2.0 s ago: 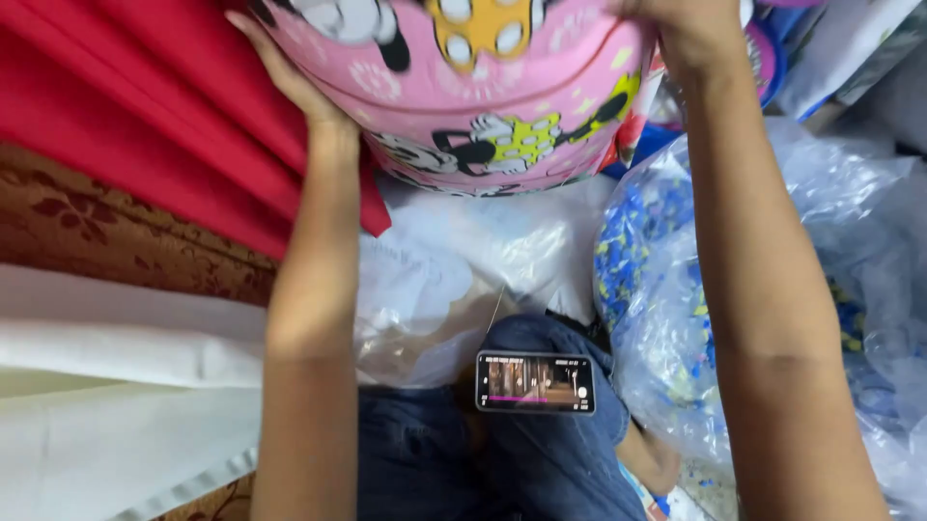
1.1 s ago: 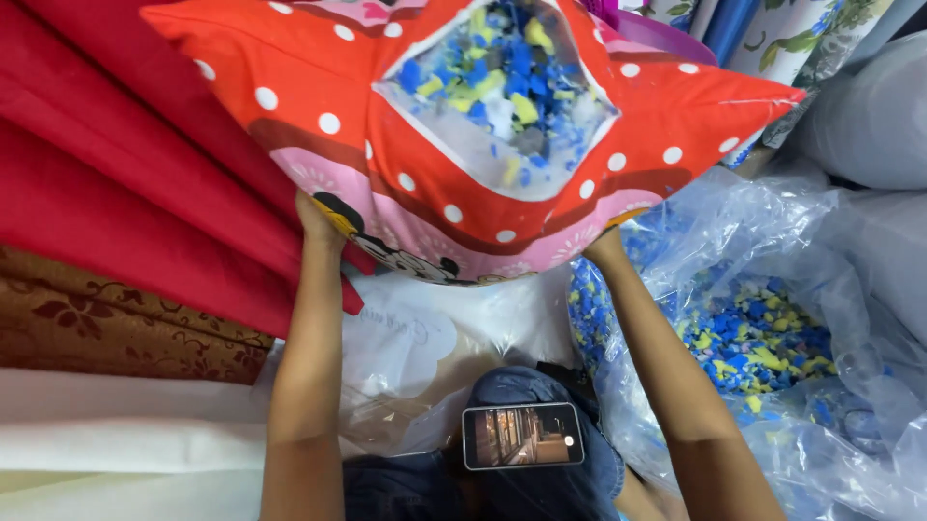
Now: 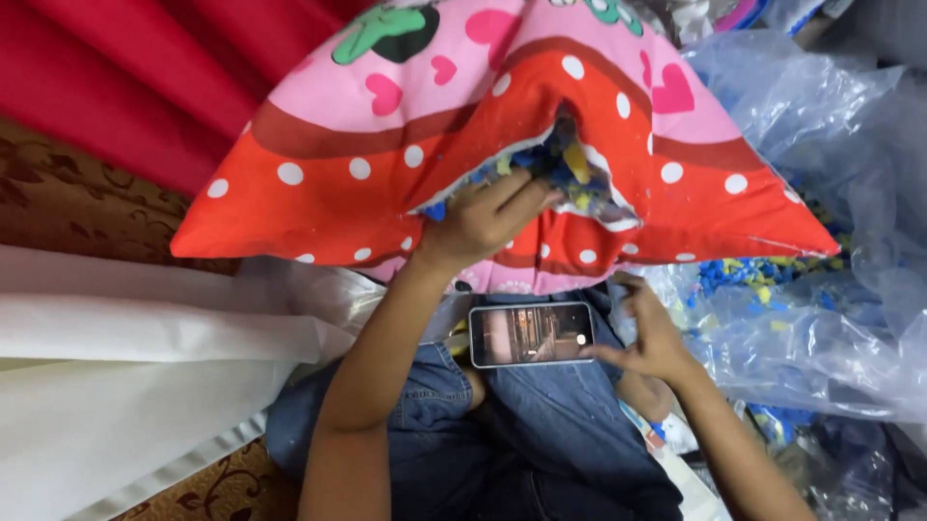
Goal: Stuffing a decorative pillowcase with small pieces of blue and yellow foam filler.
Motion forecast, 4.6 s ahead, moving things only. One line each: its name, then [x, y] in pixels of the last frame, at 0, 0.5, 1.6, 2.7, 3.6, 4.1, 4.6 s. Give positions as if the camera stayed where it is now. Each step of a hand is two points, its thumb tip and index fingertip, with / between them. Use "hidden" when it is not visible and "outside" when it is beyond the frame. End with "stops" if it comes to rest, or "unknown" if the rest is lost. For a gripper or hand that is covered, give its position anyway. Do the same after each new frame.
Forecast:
red and pink Minnie Mouse pillow: [500, 145] [479, 172] [480, 204] [478, 179] [443, 173] [494, 197] [455, 172]
smartphone: [532, 334] [534, 355] [576, 432] stops
left hand: [550, 191]/[550, 183] [514, 216]/[540, 204] [543, 308]/[534, 299] [542, 283]/[528, 277] [541, 256]/[552, 227] [466, 190]/[487, 155] [539, 151]/[541, 118]
right hand: [593, 331]/[638, 308] [591, 389]/[582, 343] [594, 278]/[655, 290] [631, 197]/[717, 203] [558, 145]/[572, 127] unknown

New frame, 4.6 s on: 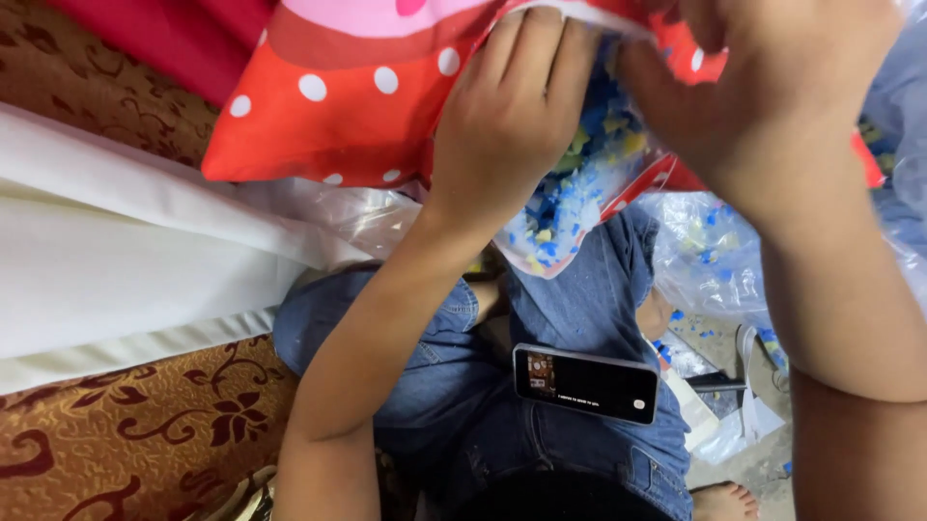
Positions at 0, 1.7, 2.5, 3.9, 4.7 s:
red and pink Minnie Mouse pillow: [463, 72] [523, 43] [492, 48] [504, 41] [499, 48]
needle with white thread: hidden hidden hidden [695, 216] [638, 179]
left hand: [574, 46]/outside [509, 187]/[567, 115] [558, 196]/[600, 149] [540, 204]/[554, 159] [609, 171]/[582, 154]

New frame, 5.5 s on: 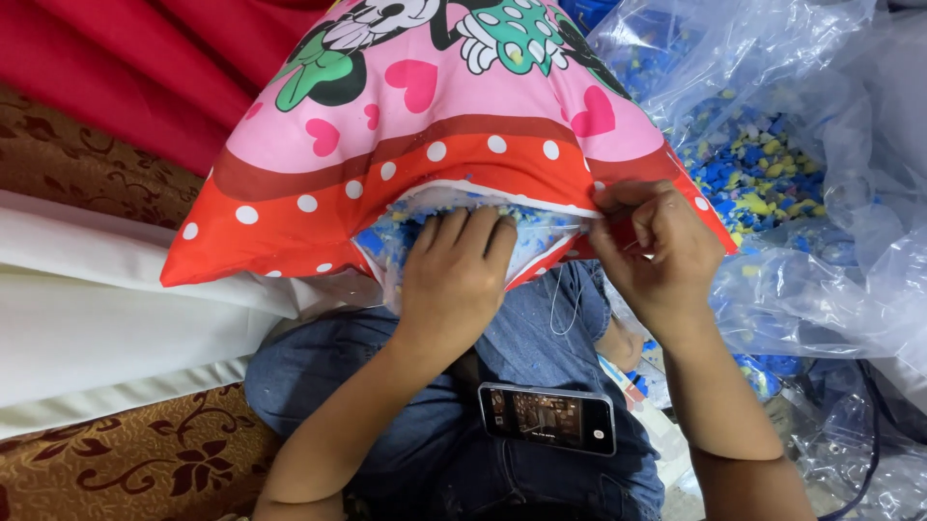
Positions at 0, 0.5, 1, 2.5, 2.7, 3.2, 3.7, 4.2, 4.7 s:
red and pink Minnie Mouse pillow: [449, 137] [437, 140] [429, 144] [448, 148] [451, 148] [457, 134] [459, 140] [459, 146] [451, 149]
needle with white thread: [616, 246] [637, 244] [643, 241] [601, 243] [604, 240] [638, 226] [651, 207] [596, 250] [605, 248]
left hand: [502, 232]/[509, 223] [464, 249]/[477, 225] [557, 238]/[562, 223] [528, 231]/[530, 228] [534, 235]/[537, 229] [514, 195]/[518, 201] [535, 216]/[539, 221] [557, 212]/[543, 221] [554, 236]/[555, 213]
right hand: [596, 209]/[639, 252] [602, 210]/[673, 247] [602, 229]/[684, 241] [601, 251]/[658, 290] [612, 235]/[680, 270] [637, 184]/[669, 223] [641, 188]/[680, 219] [568, 231]/[628, 254] [589, 234]/[647, 270]

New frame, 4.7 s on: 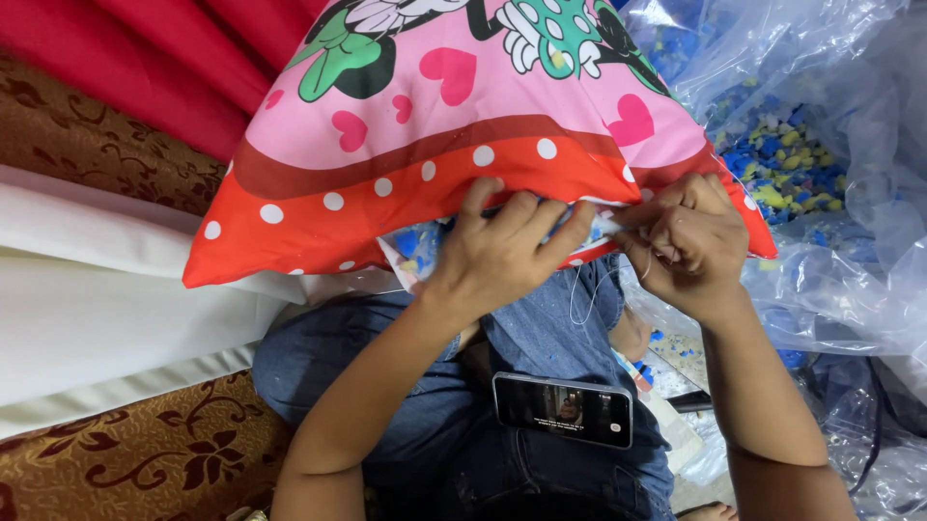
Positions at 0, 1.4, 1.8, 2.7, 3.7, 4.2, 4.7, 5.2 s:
red and pink Minnie Mouse pillow: [471, 130] [453, 134] [453, 134] [472, 142] [469, 148] [469, 146] [471, 142] [467, 139]
needle with white thread: [630, 239] [626, 214] [607, 210] [593, 234] hidden hidden hidden [600, 210]
left hand: [582, 228]/[583, 203] [562, 216]/[577, 204] [569, 221]/[583, 206] [553, 217]/[574, 200] [559, 207]/[580, 200] [561, 210]/[579, 203] [563, 208]/[578, 207] [555, 216]/[568, 211]
right hand: [613, 224]/[674, 264] [634, 220]/[616, 196] [610, 212]/[604, 193] [593, 240]/[598, 237] unknown

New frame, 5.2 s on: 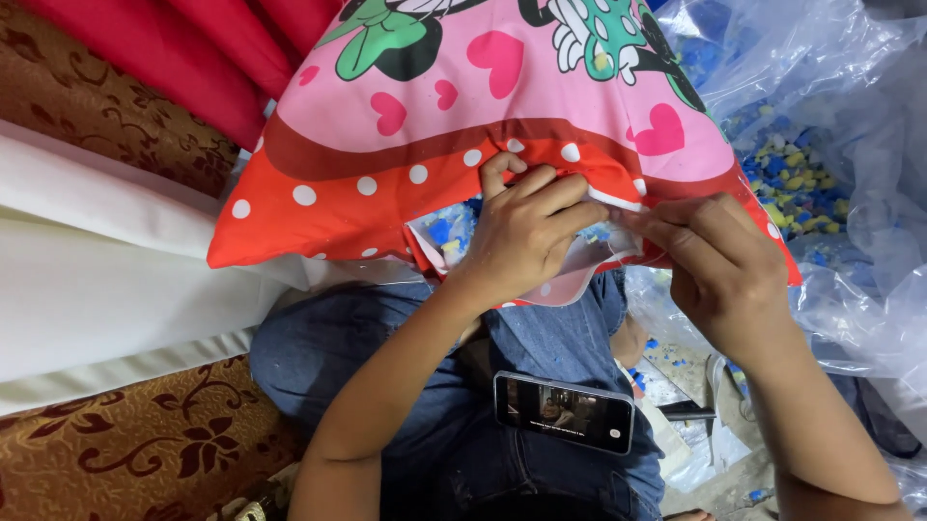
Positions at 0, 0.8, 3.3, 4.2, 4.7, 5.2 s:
needle with white thread: [630, 213] [621, 212] hidden [592, 270] [567, 295] [543, 331]
right hand: [662, 242]/[635, 217] [640, 230]/[625, 208] unknown

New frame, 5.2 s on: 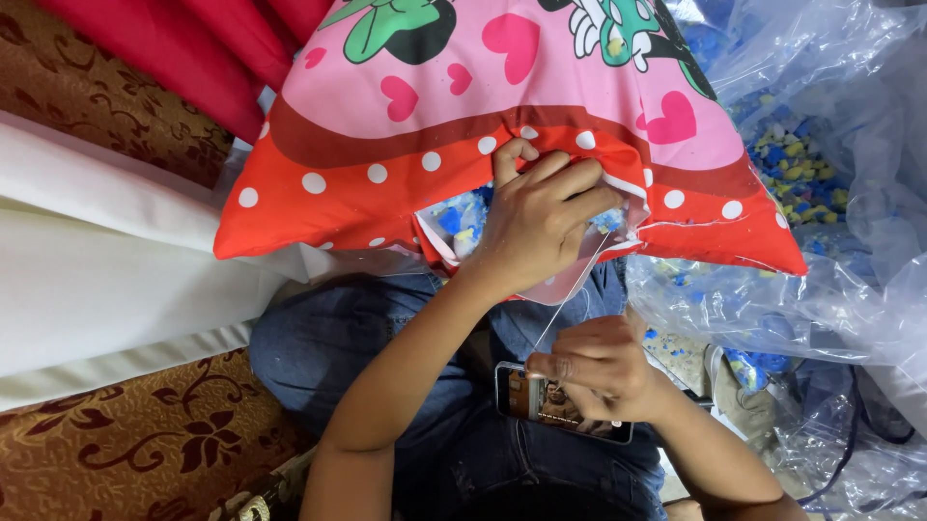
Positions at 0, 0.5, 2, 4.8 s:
red and pink Minnie Mouse pillow: [507, 123] [500, 125] [505, 129] [491, 153]
needle with white thread: [555, 318] [595, 243] [639, 244] hidden
left hand: [583, 197]/[619, 198] [584, 190]/[608, 191] [595, 244]/[601, 227] [582, 215]/[592, 233]
right hand: [550, 358]/[530, 360] [597, 319]/[572, 276] [621, 245]/[602, 263] unknown

